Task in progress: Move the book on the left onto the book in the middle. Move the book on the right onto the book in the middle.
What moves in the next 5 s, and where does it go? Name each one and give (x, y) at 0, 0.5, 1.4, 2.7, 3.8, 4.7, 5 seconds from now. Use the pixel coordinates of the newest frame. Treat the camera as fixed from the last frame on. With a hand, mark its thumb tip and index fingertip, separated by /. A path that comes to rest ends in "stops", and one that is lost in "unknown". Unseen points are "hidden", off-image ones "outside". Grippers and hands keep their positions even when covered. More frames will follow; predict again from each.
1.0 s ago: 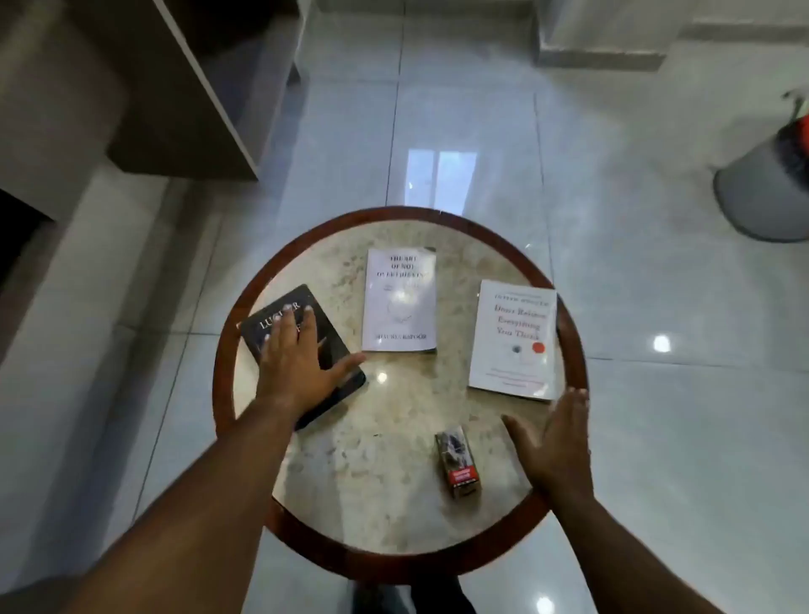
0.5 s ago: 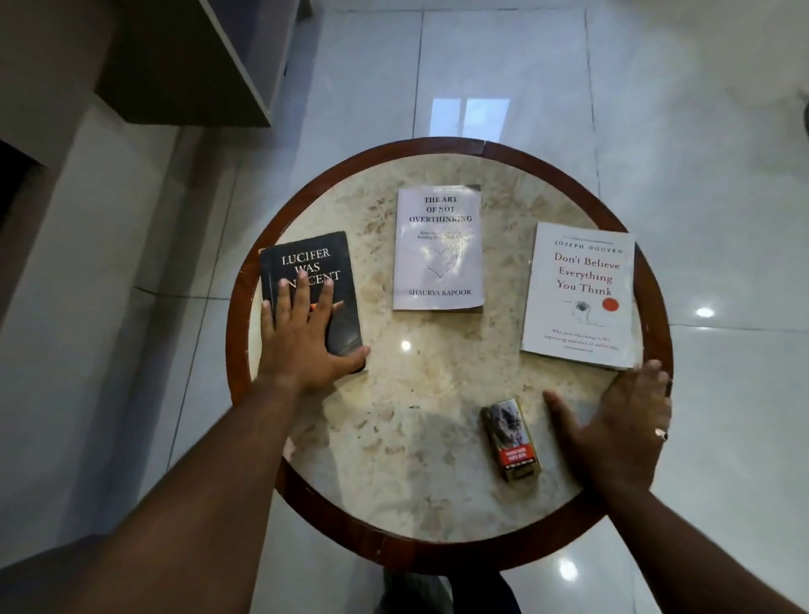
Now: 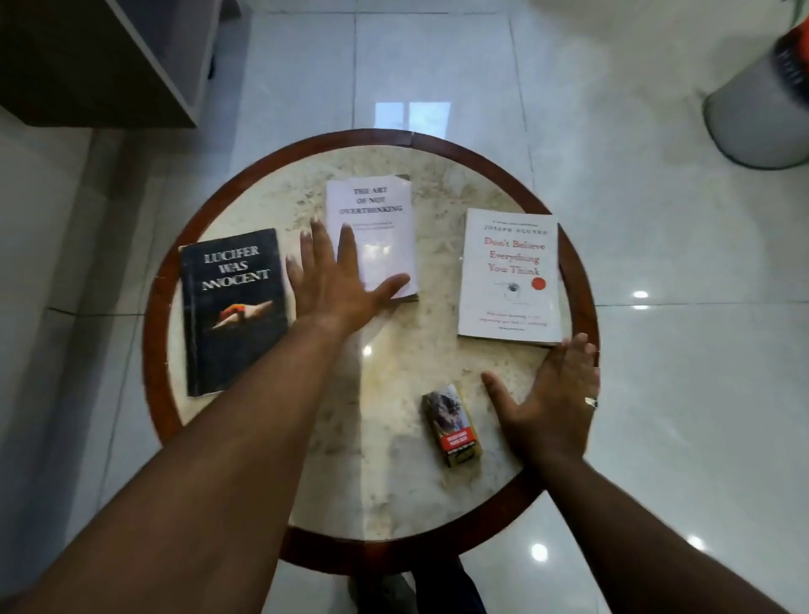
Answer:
lavender book 'The Art of Not Overthinking': (372, 237) (370, 244) (237, 309) (235, 313) (235, 313) hidden hidden
white book 'Don't Believe Everything You Think': (509, 275) (509, 275) (509, 275) (477, 266) (359, 252) (232, 308) (270, 297)
left hand: (406, 277)/(343, 223) (430, 281)/(330, 225) (298, 325)/(193, 305) (515, 310)/(476, 239) (425, 282)/(322, 221) (251, 295)/(169, 303) (273, 274)/(217, 297)
right hand: (490, 373)/(568, 335) (493, 372)/(570, 336) (494, 372)/(571, 343) (493, 374)/(564, 343) (475, 371)/(528, 314) (433, 321)/(483, 282) (284, 263)/(319, 277)

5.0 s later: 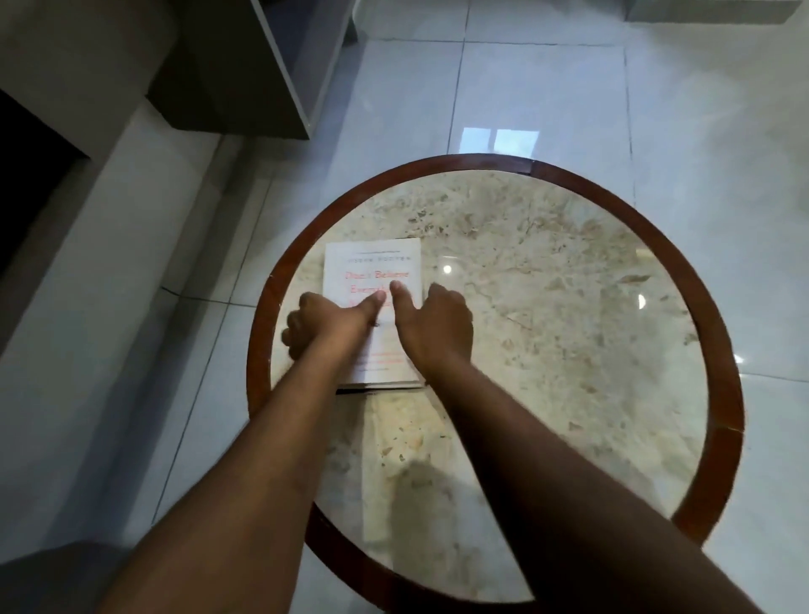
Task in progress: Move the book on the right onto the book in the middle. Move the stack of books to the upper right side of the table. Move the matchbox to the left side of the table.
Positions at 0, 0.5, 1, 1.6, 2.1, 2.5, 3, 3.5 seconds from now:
black book 'Lucifer Was Innocent': hidden (432, 245) (491, 208) (577, 280) (599, 293) stops
white book 'Don't Believe Everything You Think': (374, 311) (429, 261) (486, 277) (589, 284) (610, 298) stops
small red and yellow matchbox: (554, 485) (554, 485) (554, 485) (554, 485) (554, 485) (554, 481) (373, 358) (358, 335)
left hand: (382, 289)/(322, 304) (413, 216)/(375, 235) (461, 256)/(420, 237) (557, 250)/(534, 275) (585, 305)/(515, 307) (583, 539)/(540, 426) (384, 403)/(369, 318) (364, 379)/(362, 293)
right hand: (396, 280)/(423, 298) (469, 217)/(474, 245) (547, 246)/(533, 225) (645, 234)/(613, 269) (687, 274)/(658, 301) (595, 488)/(637, 426) (514, 494)/(576, 421) (502, 488)/(562, 416)

